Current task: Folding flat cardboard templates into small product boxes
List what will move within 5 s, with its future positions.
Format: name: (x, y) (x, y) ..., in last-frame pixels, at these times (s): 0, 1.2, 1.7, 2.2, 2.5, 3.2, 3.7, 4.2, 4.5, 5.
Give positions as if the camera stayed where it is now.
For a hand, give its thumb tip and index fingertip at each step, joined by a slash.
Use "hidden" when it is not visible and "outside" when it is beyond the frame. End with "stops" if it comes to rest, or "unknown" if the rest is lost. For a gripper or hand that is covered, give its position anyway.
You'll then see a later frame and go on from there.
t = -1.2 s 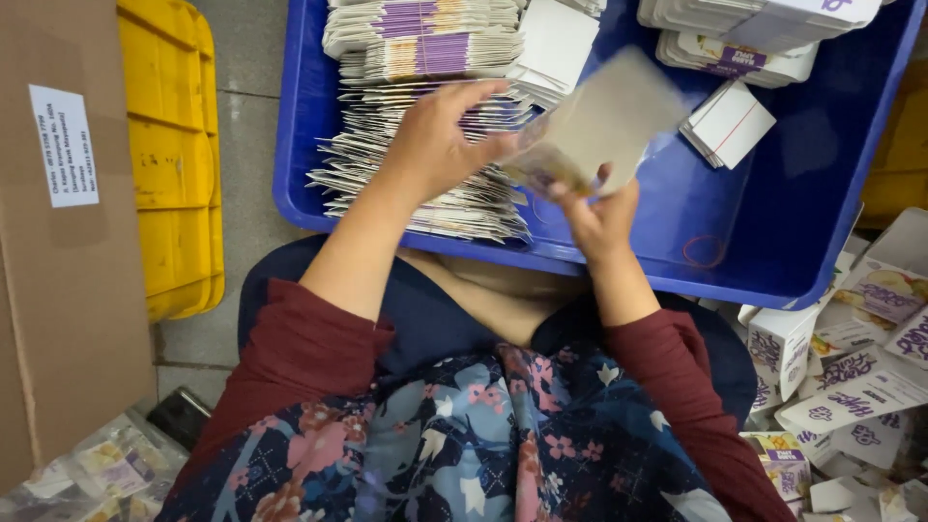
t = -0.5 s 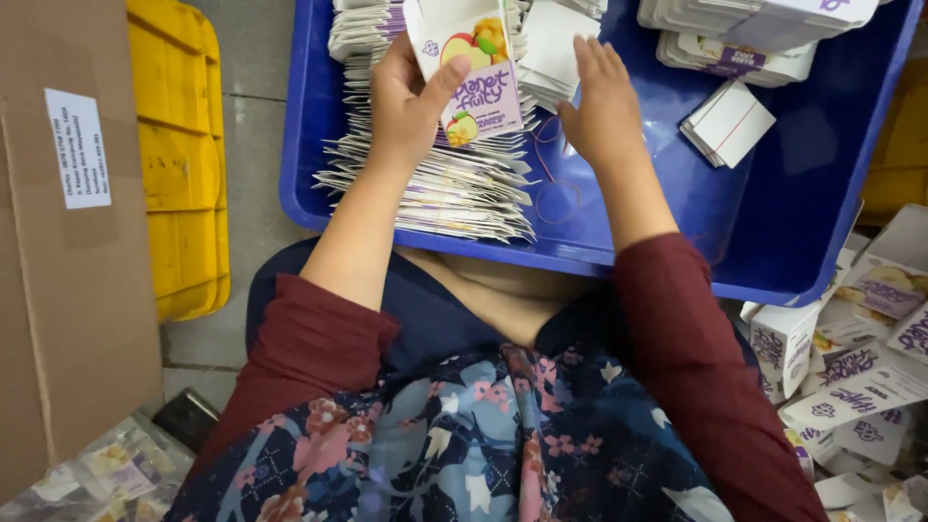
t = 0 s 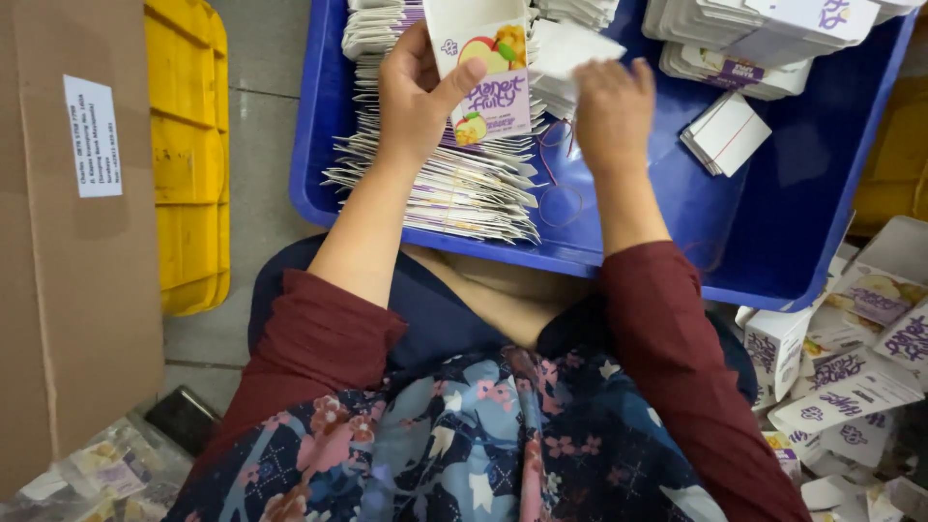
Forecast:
mango apple printed carton: (481, 70) (523, 119) (525, 121) (503, 93) (504, 94) (494, 52) (534, 98) (538, 130) (531, 123) (529, 122)
white cardboard insert card: (574, 51) (540, 208) (573, 193) (557, 167) (588, 148) (657, 107) hidden hidden hidden hidden
left hand: (481, 72)/(462, 27) (481, 102)/(525, 93) (478, 105)/(536, 82) (451, 86)/(496, 70) (450, 87)/(502, 51) (505, 101)/(461, 25) (535, 122)/(524, 115) (519, 167)/(517, 75) (508, 163)/(505, 67) (506, 155)/(509, 80)
right hand: (590, 84)/(579, 68) (533, 179)/(535, 139) (582, 145)/(585, 142) (516, 200)/(540, 127) (537, 171)/(534, 148) (663, 130)/(642, 87) (602, 148)/(590, 132) (589, 161)/(621, 99) (585, 168)/(584, 120) (595, 173)/(604, 130)

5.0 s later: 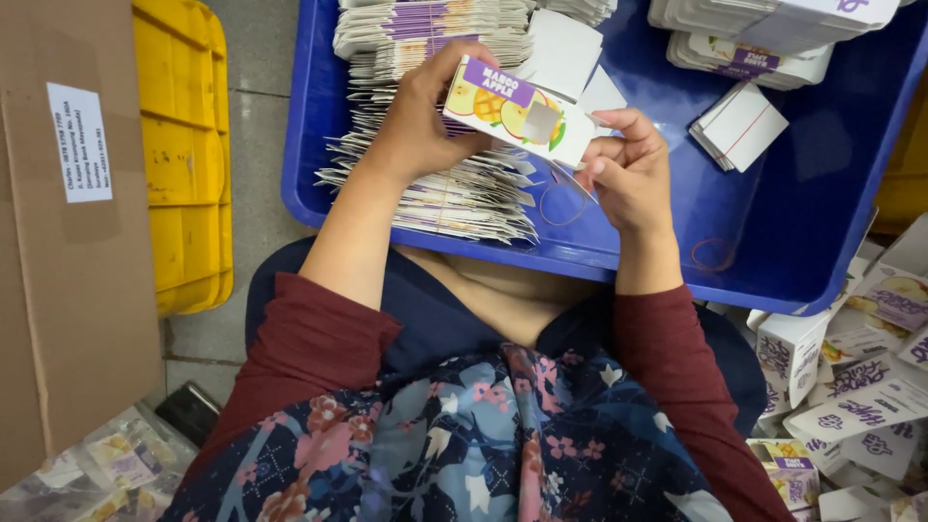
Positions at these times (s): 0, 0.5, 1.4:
mango apple printed carton: (519, 113) (539, 130) (538, 134)
left hand: (496, 148)/(494, 69) (519, 166)/(518, 85) (513, 151)/(516, 88)
right hand: (591, 165)/(600, 120) (582, 154)/(603, 139) (583, 153)/(594, 145)

